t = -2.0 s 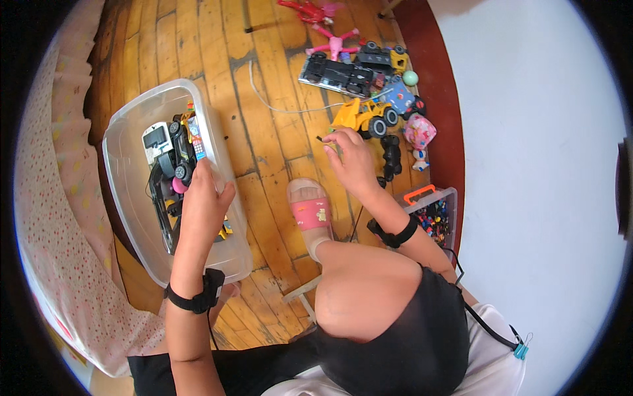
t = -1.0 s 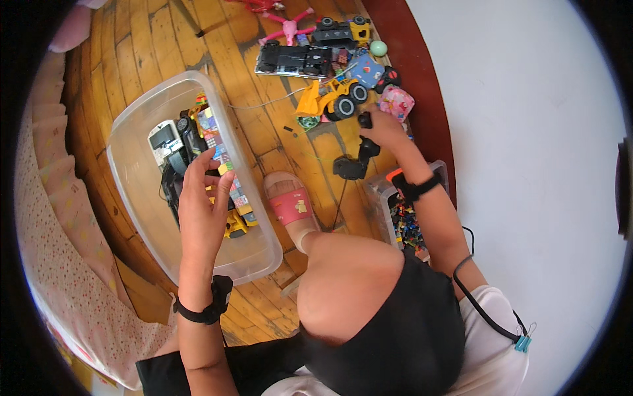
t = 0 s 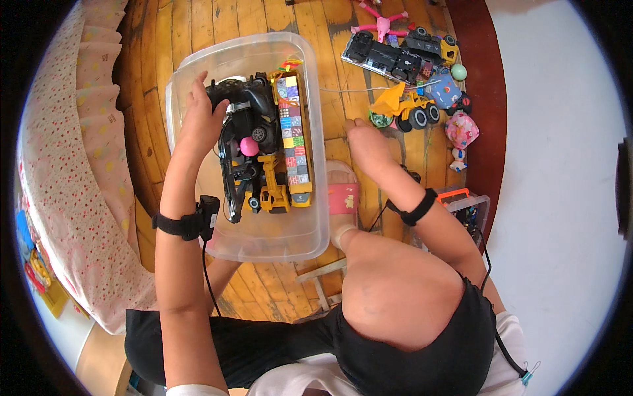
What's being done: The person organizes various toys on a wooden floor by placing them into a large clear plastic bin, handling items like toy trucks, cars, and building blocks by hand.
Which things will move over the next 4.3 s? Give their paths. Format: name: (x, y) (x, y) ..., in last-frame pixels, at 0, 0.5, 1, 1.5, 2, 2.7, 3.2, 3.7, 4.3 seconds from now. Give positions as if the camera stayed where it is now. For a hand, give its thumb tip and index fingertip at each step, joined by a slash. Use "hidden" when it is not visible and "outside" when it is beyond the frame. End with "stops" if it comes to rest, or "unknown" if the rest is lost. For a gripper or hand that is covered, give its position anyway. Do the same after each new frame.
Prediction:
black remote with yellow-green buttons: (410, 176) (410, 176) (410, 176) (410, 176) (410, 176) (416, 175) (448, 136) (232, 96) (266, 204)
small dark building brick: hidden hidden hidden (345, 129) (377, 128) hidden hidden hidden hidden
left hand: (226, 99)/(204, 74) (254, 104)/(235, 73) (297, 126)/(291, 101) (310, 132)/(312, 112) (366, 127)/(369, 114) (420, 138)/(422, 132) (403, 128)/(386, 93) (240, 114)/(242, 116) (264, 190)/(253, 188)
right hand: (357, 139)/(353, 132) (368, 118)/(368, 116) (373, 129)/(375, 129) (352, 126)/(358, 119) (382, 134)/(383, 130) (391, 170)/(398, 158) (435, 147)/(461, 116) (301, 121)/(297, 80) (356, 136)/(354, 120)

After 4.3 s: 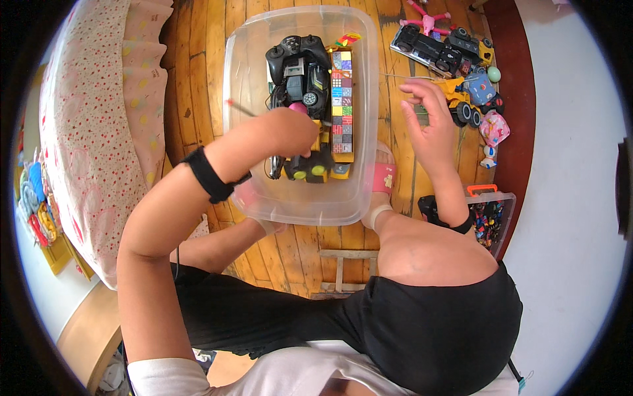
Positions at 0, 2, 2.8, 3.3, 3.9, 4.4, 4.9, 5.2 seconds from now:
yellow toy loader: (458, 102) (344, 87) (339, 114) (341, 143) stops
silver toy pickup truck: (426, 50) (426, 50) (426, 50) (422, 51) (374, 46) (426, 81) (402, 84) (404, 82)
left hand: (307, 153)/(295, 151) (290, 51)/(292, 74) (340, 132)/(334, 117) (324, 100)/(319, 102) (375, 52)/(365, 45) (423, 92)/(403, 55) (384, 44)/(387, 37) (388, 44)/(393, 38)
right hand: (405, 106)/(405, 89) (342, 123)/(353, 72) (428, 83)/(435, 66) (439, 71)/(444, 46) (418, 59)/(379, 63) (414, 105)/(424, 88) (396, 106)/(411, 99) (464, 83)/(477, 73)

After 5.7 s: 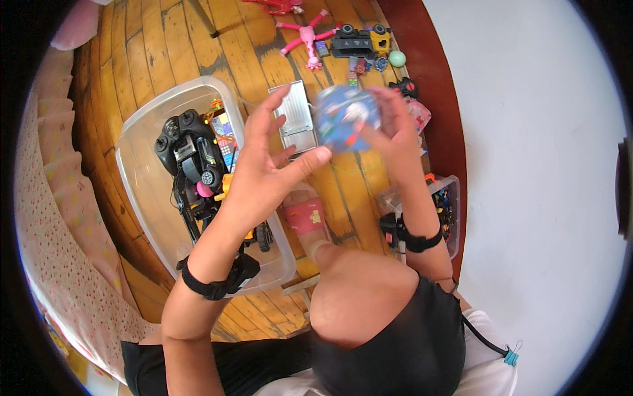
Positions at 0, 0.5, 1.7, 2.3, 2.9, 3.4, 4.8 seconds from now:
blue patterned beanbag: (347, 119) (225, 166) (214, 131) stops
pink patterned beanbag: (418, 115) (408, 116) (174, 134) (168, 139) stops
gray and yellow toy dump truck: (360, 42) (360, 42) (360, 42) (357, 49) (187, 184) (210, 199) hidden
green yo-yo: (331, 121) (331, 121) (331, 121) (331, 121) (331, 121) hidden (340, 103)
left hand: (318, 143)/(301, 108) (256, 174)/(210, 131) (185, 148)/(170, 117) (241, 125)/(231, 99) (190, 223)/(164, 156) (208, 214)/(183, 186) (230, 167)/(212, 135)
right hand: (359, 122)/(371, 90) (403, 122)/(413, 103) (280, 137)/(278, 118) (351, 48)/(343, 27) (186, 186)/(187, 124) (241, 138)/(239, 116) (336, 119)/(346, 88)

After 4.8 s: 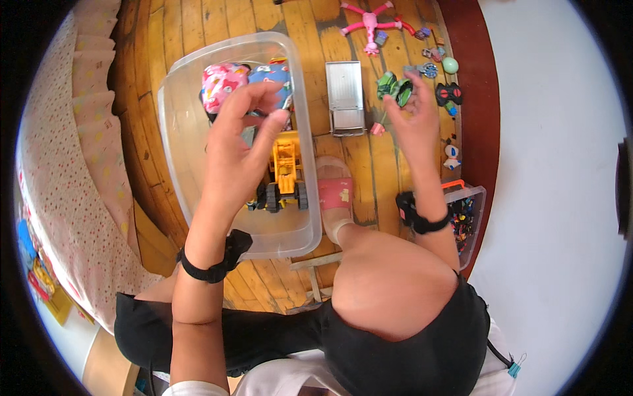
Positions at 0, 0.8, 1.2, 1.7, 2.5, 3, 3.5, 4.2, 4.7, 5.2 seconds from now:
green yo-yo: (395, 89) (280, 180) (312, 128) (281, 186) (280, 146) (294, 157) (281, 114) (255, 216) (275, 225) (275, 225)
left hand: (289, 119)/(277, 84) (151, 111)/(174, 128) (231, 127)/(245, 138) (230, 98)/(239, 106) (264, 144)/(266, 141) (247, 129)/(252, 121) (266, 151)/(267, 146) (258, 225)/(262, 197) (311, 197)/(315, 175) (376, 120)/(377, 114)
right hand: (389, 103)/(403, 77) (306, 173)/(273, 126) (328, 142)/(295, 72) (306, 195)/(270, 130) (302, 137)/(289, 100) (302, 137)/(280, 114) (300, 105)/(287, 86) (291, 153)/(284, 117) (398, 135)/(406, 128) (442, 155)/(449, 148)

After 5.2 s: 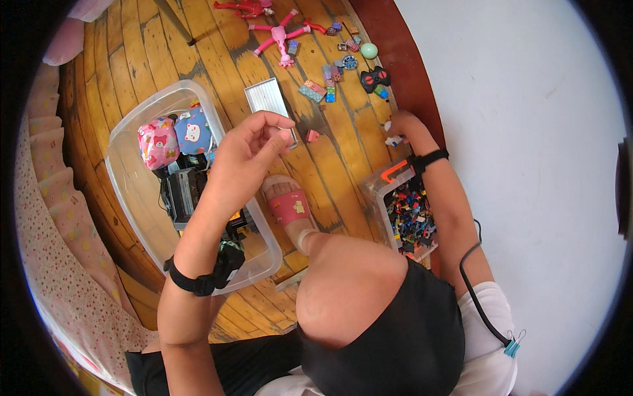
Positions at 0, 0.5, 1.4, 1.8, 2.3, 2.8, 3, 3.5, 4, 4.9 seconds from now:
white and blue toy figure: (393, 134) (170, 174) (208, 280) hidden hidden hidden hidden hidden hidden hidden
handful of small dark bricks: hidden (387, 122) (387, 122) (387, 122) (384, 123) (379, 121) (377, 120) (339, 144) (332, 132) (294, 130)
left hand: (287, 132)/(290, 126) (177, 160)/(185, 148) (239, 206)/(236, 203) (338, 143)/(338, 145) (362, 114)/(365, 118) (344, 126)/(348, 127) (342, 126)/(345, 128) (331, 122)/(342, 125) (327, 118)/(335, 120) (281, 113)/(292, 111)
right hand: (386, 139)/(392, 129) (262, 163)/(258, 126) (291, 153)/(293, 141) (391, 118)/(385, 107) (384, 123)/(381, 102) (379, 126)/(376, 120) (377, 121)/(373, 118) (346, 140)/(343, 135) (380, 118)/(383, 112) (320, 109)/(323, 103)

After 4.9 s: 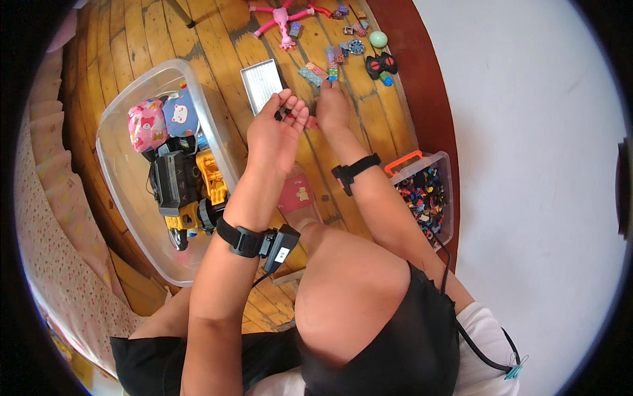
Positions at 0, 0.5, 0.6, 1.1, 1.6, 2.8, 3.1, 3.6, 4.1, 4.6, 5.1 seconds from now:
gray and yellow toy dump truck: (177, 188) (177, 188) (177, 188) (177, 188) (177, 188) (177, 188) (177, 188) (177, 188) (177, 188) (171, 207) (178, 196)
black remote with red buttons: (381, 65) (381, 65) (381, 65) (381, 65) (381, 65) (371, 65) (371, 65) (349, 64) (261, 76) (137, 181) (123, 181)
handful of small dark bricks: (283, 113) (282, 113) (286, 108) (289, 131) (292, 140) hidden hidden hidden hidden hidden hidden
left hand: (273, 96)/(286, 95) (274, 90)/(291, 88) (278, 88)/(294, 87) (294, 104)/(308, 111) (302, 115)/(316, 123) (266, 112)/(269, 110) (269, 112)/(274, 109) (274, 114)/(279, 110) (114, 117)/(119, 111) (175, 228)/(168, 197) (191, 236)/(178, 207)
right hand: (320, 95)/(323, 89) (334, 110)/(339, 102) (343, 134)/(347, 127) (323, 195)/(325, 191) (323, 162)/(330, 153) (354, 76)/(373, 56) (360, 79)/(374, 57) (336, 78)/(351, 55) (262, 106)/(267, 54) (163, 201)/(137, 162) (150, 179)/(139, 158)

